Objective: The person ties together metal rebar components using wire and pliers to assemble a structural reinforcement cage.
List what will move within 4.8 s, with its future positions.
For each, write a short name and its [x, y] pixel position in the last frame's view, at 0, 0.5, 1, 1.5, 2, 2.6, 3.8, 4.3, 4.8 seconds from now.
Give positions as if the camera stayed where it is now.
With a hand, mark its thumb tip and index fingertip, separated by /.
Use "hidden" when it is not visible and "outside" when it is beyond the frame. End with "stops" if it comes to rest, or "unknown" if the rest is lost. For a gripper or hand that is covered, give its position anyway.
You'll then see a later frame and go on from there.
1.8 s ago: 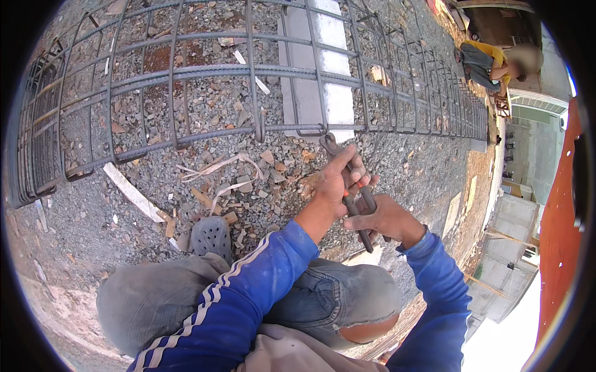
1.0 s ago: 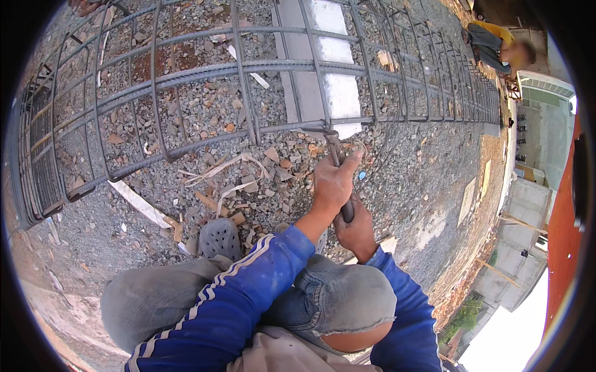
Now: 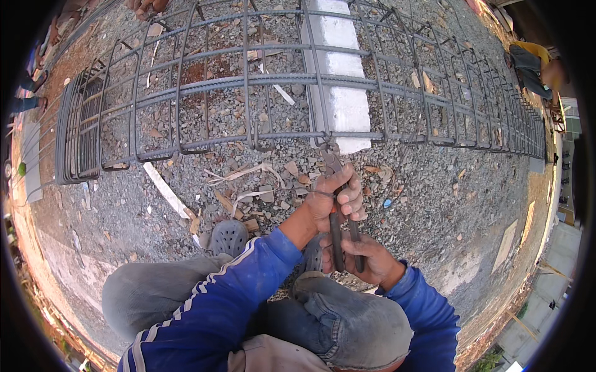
pincer pliers with black and orange handles: [342, 206] [342, 191] [344, 169] [345, 151] [383, 105] [371, 102] stops
thin dark tie wire: [321, 193] [342, 164] [364, 131] [370, 111] [338, 118] [290, 132] [331, 113] [331, 116] [289, 107]
left hand: [345, 164]/[351, 185] [358, 167]/[353, 157] [357, 145]/[355, 139] [377, 183]/[338, 189] [365, 117]/[328, 122] [279, 125]/[304, 146] [271, 149]/[245, 118] [268, 151]/[240, 138] [269, 149]/[240, 143]
right hand: [337, 238]/[328, 245] [326, 221]/[326, 223] [339, 204]/[338, 200] [350, 192]/[370, 163] [409, 105]/[398, 98] [311, 118]/[300, 120] [379, 95]/[364, 91] [358, 101]/[352, 95] [302, 85]/[305, 85]

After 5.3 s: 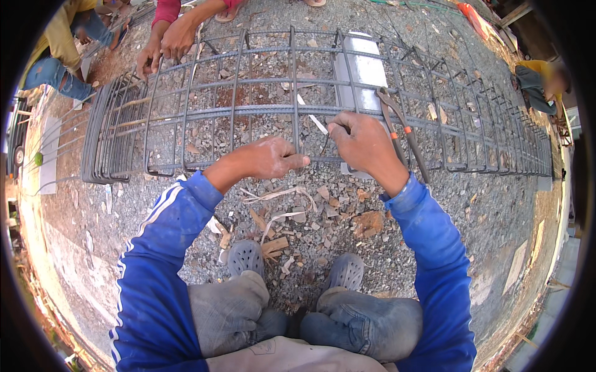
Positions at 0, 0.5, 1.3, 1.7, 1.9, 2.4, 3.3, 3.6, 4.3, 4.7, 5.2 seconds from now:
thin dark tie wire: [325, 146] [302, 165] [295, 159] [297, 159] [300, 160] [298, 160] [308, 177] [295, 175] [294, 181] [288, 180] [307, 177]
left hand: [308, 161]/[284, 171] [302, 185]/[296, 180] [285, 156]/[282, 151] [285, 152]/[285, 145] [285, 154]/[283, 149] [293, 157]/[288, 151] [302, 171]/[282, 170] [303, 170]/[285, 162] [306, 162]/[279, 166] [300, 168]/[274, 172] [308, 164]/[281, 169]
right hand: [333, 128]/[335, 130] [313, 145]/[317, 146] [297, 162]/[308, 155] [297, 170]/[308, 158] [299, 169]/[308, 160] [298, 169]/[307, 161] [305, 194]/[309, 186] [291, 189]/[293, 186] [296, 191]/[299, 186] [294, 195]/[297, 185] [313, 174]/[310, 174]

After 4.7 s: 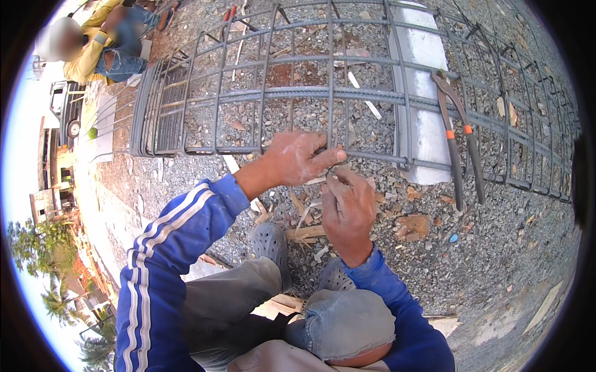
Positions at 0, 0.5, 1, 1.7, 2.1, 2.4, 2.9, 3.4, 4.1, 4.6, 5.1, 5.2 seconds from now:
pincer pliers with black and orange handles: [459, 132] [459, 132] [459, 132] [485, 143] [387, 231] [363, 243] [360, 239] [361, 234] [343, 215] [341, 226] [356, 227] [362, 218]
thin dark tie wire: [329, 170] [352, 168] [339, 174] [341, 161] [368, 171] [376, 176] [367, 178] [364, 171] [360, 162] [358, 163] [365, 161] [371, 160]
left hand: [344, 158]/[316, 158] [353, 155]/[325, 155] [345, 155]/[320, 152] [341, 170]/[347, 174] [361, 187]/[361, 185] [364, 193]/[367, 191] [356, 193]/[363, 192] [352, 190]/[359, 190] [366, 186]/[361, 190] [362, 195]/[371, 195] [366, 193]/[384, 188] [371, 196]/[384, 187]
right hand: [333, 190]/[336, 179] [361, 165]/[358, 165] [348, 190]/[352, 178] [468, 161]/[488, 148] [376, 243]/[387, 234] [353, 253]/[369, 236] [350, 248]/[366, 233] [351, 236]/[350, 238] [321, 236]/[345, 220] [326, 245]/[327, 246] [348, 237]/[358, 238] [350, 219]/[360, 219]

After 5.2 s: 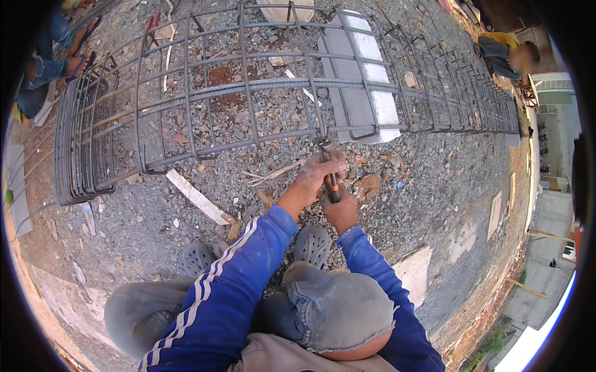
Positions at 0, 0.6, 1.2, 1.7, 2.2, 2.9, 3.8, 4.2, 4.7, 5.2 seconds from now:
pincer pliers with black and orange handles: [333, 187] [336, 191] [361, 162] [366, 183] [323, 196] [361, 180] [358, 184] [350, 188] [321, 194] [326, 188]
left hand: [339, 165]/[343, 157] [338, 148]/[341, 161] [355, 124]/[358, 141] [357, 138]/[362, 154] [337, 162]/[336, 164] [346, 151]/[349, 152] [353, 150]/[358, 160] [347, 152]/[345, 157] [337, 162]/[341, 165] [345, 159]/[336, 168]
right hand: [318, 195]/[324, 193] [344, 237]/[338, 233] [408, 191]/[406, 162] [374, 217]/[385, 203] [312, 216]/[321, 197] [367, 217]/[366, 189] [363, 223]/[367, 209] [344, 223]/[348, 212] [309, 223]/[302, 211] [318, 203]/[326, 186]

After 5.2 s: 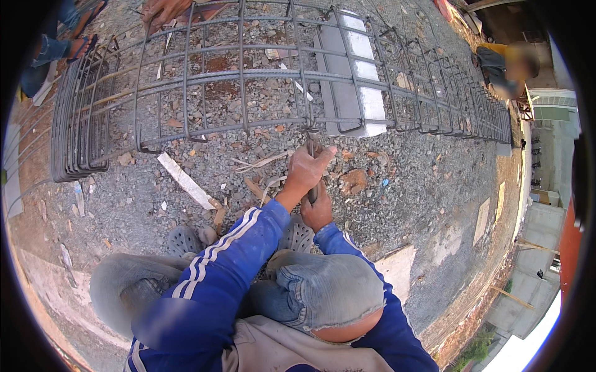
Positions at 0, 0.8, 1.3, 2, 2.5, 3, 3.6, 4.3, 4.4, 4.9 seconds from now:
pincer pliers with black and orange handles: [313, 179] [347, 139] [374, 128] [320, 180] [307, 183] [328, 172] [318, 182] [330, 184] [336, 185] [358, 99]
thin dark tie wire: [311, 130] [305, 125] [320, 126] [306, 133] [300, 127] [300, 125] [303, 132] [305, 165] [306, 166] [303, 147]
left hand: [333, 151]/[323, 160] [329, 108]/[338, 120] [339, 111]/[353, 120] [330, 140]/[323, 155] [313, 140]/[313, 160] [325, 130]/[325, 152] [331, 149]/[329, 158] [305, 149]/[319, 155] [301, 153]/[308, 157] [283, 126]/[293, 122]
right hand: [304, 194]/[313, 177] [387, 157]/[386, 140] [409, 139]/[414, 130] [316, 202]/[325, 194] [299, 214]/[298, 216] [321, 203]/[332, 194] [302, 212]/[301, 216] [336, 206]/[311, 214] [341, 202]/[319, 200] [333, 136]/[342, 118]

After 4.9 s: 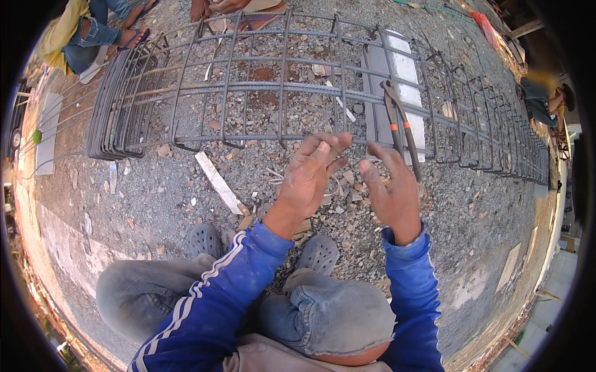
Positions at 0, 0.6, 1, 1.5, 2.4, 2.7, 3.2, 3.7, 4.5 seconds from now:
pincer pliers with black and orange handles: [400, 126] [400, 126] [400, 126] [400, 126] [400, 126] [400, 126] [400, 126] [403, 128] [323, 135]
thin dark tie wire: [339, 167] [352, 119] [299, 126] [290, 140] [285, 140] [282, 145] [285, 141] [291, 143] [290, 142]
left hand: [321, 143]/[332, 140] [273, 132]/[294, 137] [274, 140]/[290, 144] [293, 159]/[299, 161] [272, 138]/[270, 138] [271, 143]/[269, 143] [281, 132]/[278, 126] [298, 153]/[280, 137] [284, 79]/[299, 110]
right hand: [371, 160]/[383, 142] [370, 130]/[365, 121] [321, 126]/[323, 126] [310, 126]/[315, 121] [280, 151]/[295, 148] [281, 148]/[291, 148] [285, 151]/[293, 153] [400, 164]/[419, 139] [371, 157]/[335, 110]

